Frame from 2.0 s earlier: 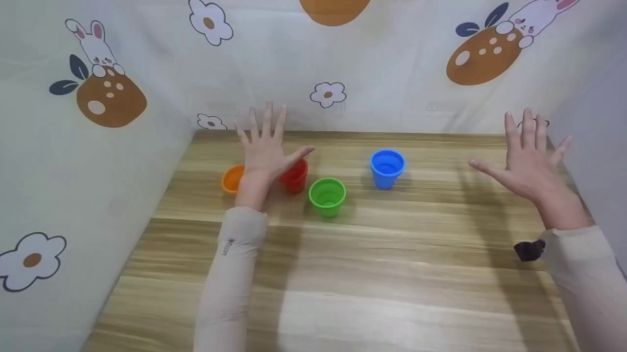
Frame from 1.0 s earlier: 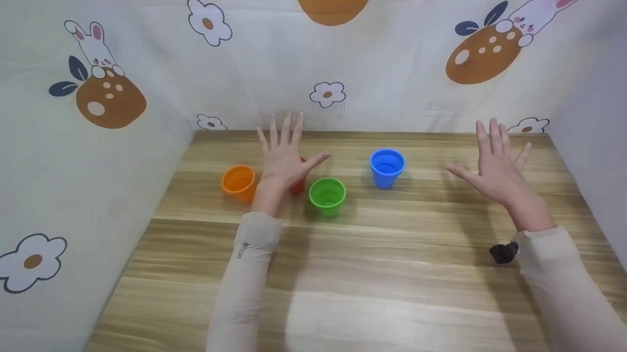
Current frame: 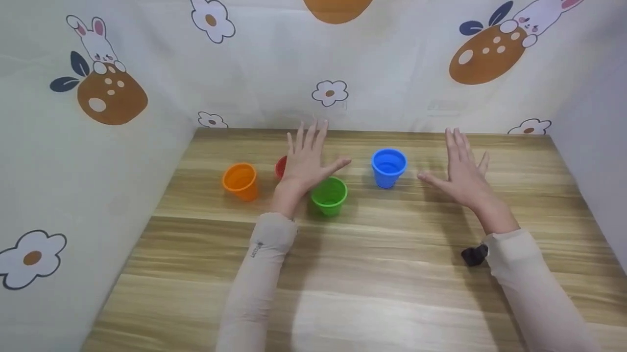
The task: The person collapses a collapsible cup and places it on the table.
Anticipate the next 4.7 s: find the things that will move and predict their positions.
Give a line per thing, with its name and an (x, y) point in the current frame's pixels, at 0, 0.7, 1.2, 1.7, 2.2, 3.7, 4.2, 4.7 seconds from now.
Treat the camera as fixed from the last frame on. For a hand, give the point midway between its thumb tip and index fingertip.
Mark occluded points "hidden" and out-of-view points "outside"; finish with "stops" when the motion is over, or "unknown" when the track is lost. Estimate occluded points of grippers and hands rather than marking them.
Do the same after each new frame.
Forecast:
right hand: (430, 155) (418, 160) (409, 163) (404, 166) (400, 170) (403, 161) stops

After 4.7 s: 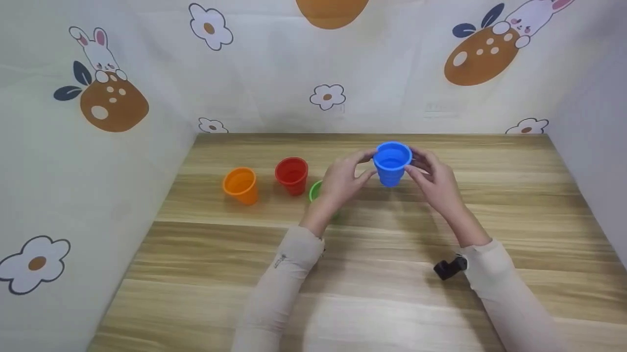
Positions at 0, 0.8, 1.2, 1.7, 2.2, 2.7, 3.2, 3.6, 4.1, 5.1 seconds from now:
blue collapsible cup: (392, 164) (389, 173) (387, 179) (387, 183) (386, 186) (388, 191) (386, 194) (386, 198) stops
left hand: (373, 163) (369, 166) (367, 167) (366, 169) (366, 171) (367, 176) (369, 181) (376, 185) (374, 191) (371, 190)
right hand: (403, 160) (402, 166) (401, 168) (401, 170) (396, 176) (396, 181) (394, 184) (394, 187) (392, 191) (389, 189)

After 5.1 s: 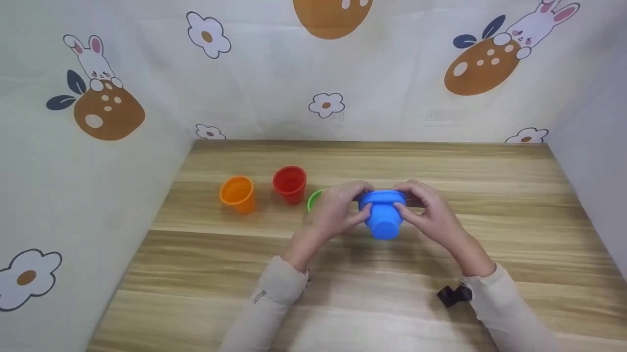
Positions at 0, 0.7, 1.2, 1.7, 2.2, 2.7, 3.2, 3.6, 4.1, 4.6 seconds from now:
left hand: (370, 202) (369, 197) (361, 190) (358, 192) (360, 196) (363, 202) (378, 207) stops

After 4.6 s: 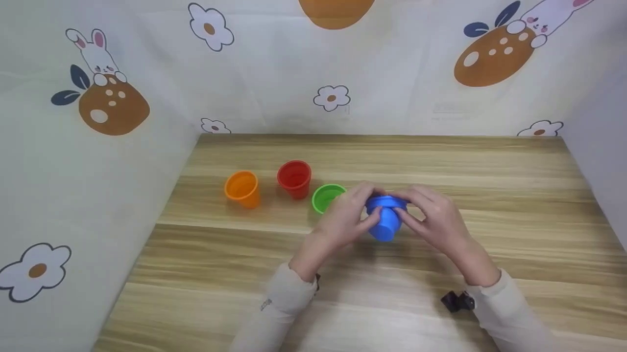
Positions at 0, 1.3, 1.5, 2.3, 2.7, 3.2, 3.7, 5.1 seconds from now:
right hand: (389, 205) (396, 201) (397, 201) (401, 199) (402, 199) (403, 200) (403, 203) (398, 207)

